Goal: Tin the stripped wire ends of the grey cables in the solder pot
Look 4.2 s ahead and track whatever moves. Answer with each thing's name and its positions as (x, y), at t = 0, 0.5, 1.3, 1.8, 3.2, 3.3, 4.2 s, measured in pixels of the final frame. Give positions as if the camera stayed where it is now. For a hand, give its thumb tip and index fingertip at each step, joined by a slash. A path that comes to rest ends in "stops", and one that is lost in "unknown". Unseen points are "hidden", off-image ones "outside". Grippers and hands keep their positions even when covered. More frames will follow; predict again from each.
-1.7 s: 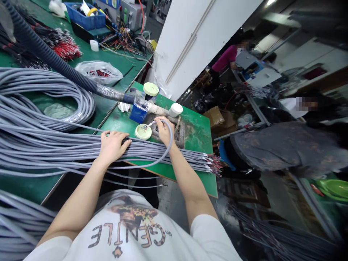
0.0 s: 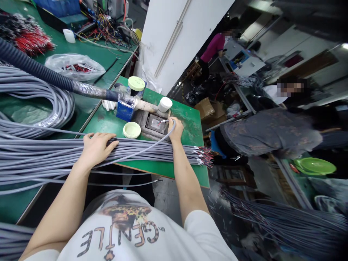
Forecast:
grey cable with stripped wire ends: (152, 146) (166, 176) (161, 163) (159, 172) (144, 190) (144, 191) (155, 191)
left hand: (117, 141)/(116, 137) (122, 142)/(124, 140) (123, 144)/(124, 142) (128, 148)/(131, 147) (142, 161)/(138, 161) (144, 161)/(140, 159) (150, 165)/(147, 166)
right hand: (171, 119)/(167, 120) (177, 138)/(171, 133) (172, 126)/(167, 126) (166, 132)/(160, 131) (150, 170)/(146, 177) (150, 169)/(146, 176) (152, 166)/(151, 168)

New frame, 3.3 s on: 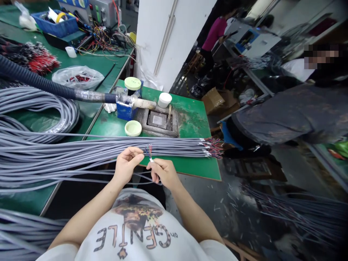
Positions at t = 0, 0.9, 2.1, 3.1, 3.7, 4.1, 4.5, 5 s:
grey cable with stripped wire ends: (146, 183) (155, 183) (151, 168) (158, 159) (159, 160) (160, 160) (161, 172) (164, 186)
left hand: (143, 155)/(140, 153) (149, 158)/(147, 159) (125, 138)/(124, 136) (128, 142)/(127, 140) (128, 141)/(127, 139) (128, 141)/(127, 140) (129, 141)/(127, 140) (138, 152)/(139, 151)
right hand: (150, 163)/(148, 170) (151, 159)/(151, 161) (137, 128)/(141, 129) (157, 120)/(160, 121) (159, 123)/(161, 123) (159, 122)/(165, 123) (159, 143)/(167, 148) (160, 158)/(157, 154)

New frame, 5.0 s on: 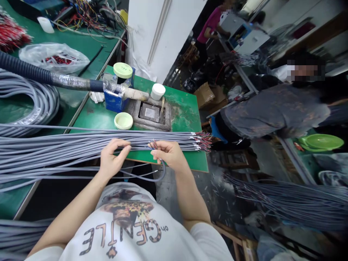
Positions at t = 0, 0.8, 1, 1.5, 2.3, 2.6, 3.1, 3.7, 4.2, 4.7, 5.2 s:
grey cable with stripped wire ends: (154, 181) (152, 184) (149, 177) (155, 188) (168, 217) (154, 194) hidden hidden hidden hidden hidden
grey cable with stripped wire ends: hidden hidden hidden hidden hidden hidden (141, 151) (165, 171) (151, 189) (151, 186) (149, 184)
left hand: (129, 146)/(129, 146) (154, 154)/(150, 158) (151, 148)/(147, 152) (143, 182)/(143, 171) (154, 211)/(157, 208) (153, 176)/(152, 172) (134, 160)/(135, 152) (141, 171)/(141, 170) (158, 150)/(154, 149) (158, 147)/(154, 148) (155, 147)/(150, 148)
right hand: (151, 152)/(148, 148) (148, 162)/(148, 140) (145, 156)/(146, 136) (170, 168)/(170, 160) (188, 185)/(185, 175) (186, 188)/(188, 181) (142, 182)/(139, 177) (209, 162)/(199, 157) (163, 170)/(155, 169) (164, 167)/(156, 169) (160, 167)/(152, 169)

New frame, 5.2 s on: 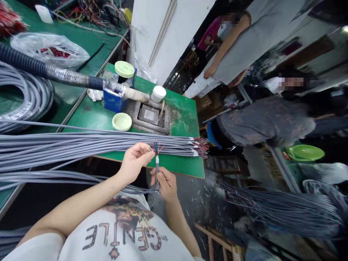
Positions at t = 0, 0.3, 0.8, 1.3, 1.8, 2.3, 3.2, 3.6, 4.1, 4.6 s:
grey cable with stripped wire ends: (147, 191) (145, 192) (145, 192) (146, 191) (145, 189) (145, 184) (144, 182) stops
right hand: (158, 172)/(150, 174) (155, 177)/(146, 180) (154, 177)/(145, 180) (153, 173)/(145, 177) (155, 170)/(149, 164) (159, 158)/(155, 148) stops

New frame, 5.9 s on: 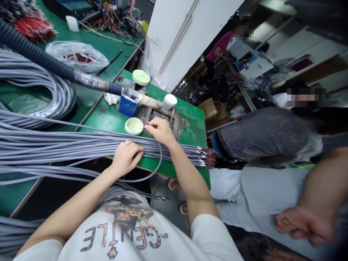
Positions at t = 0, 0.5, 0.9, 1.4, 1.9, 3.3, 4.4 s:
grey cable with stripped wire ends: (150, 176) (146, 174) (151, 168) (153, 166) (153, 167) (155, 167) (156, 173)
left hand: (142, 152)/(143, 152) (140, 153)/(144, 152) (141, 153)/(144, 151) (136, 130)/(124, 112) (137, 131)/(126, 112) (125, 125)/(114, 108) (135, 138)/(132, 130)
right hand: (146, 125)/(148, 131) (135, 123)/(136, 126) (156, 117)/(157, 122) (167, 120)/(167, 124) (166, 122)/(165, 125) (165, 118)/(164, 123) (168, 130)/(168, 137)

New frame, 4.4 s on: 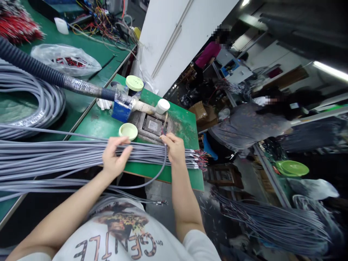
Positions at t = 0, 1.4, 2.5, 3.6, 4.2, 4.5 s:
grey cable with stripped wire ends: (152, 180) (155, 194) (145, 201) (159, 164) (151, 163) (150, 162)
left hand: (129, 145)/(127, 137) (156, 172)/(155, 170) (152, 174)/(151, 169) (145, 172)/(149, 170) (143, 168)/(147, 167) (142, 167)/(146, 167)
right hand: (162, 136)/(162, 143) (158, 171)/(157, 164) (173, 143)/(170, 149) (153, 122)/(149, 122) (137, 121)/(136, 121) (136, 120)/(134, 121)

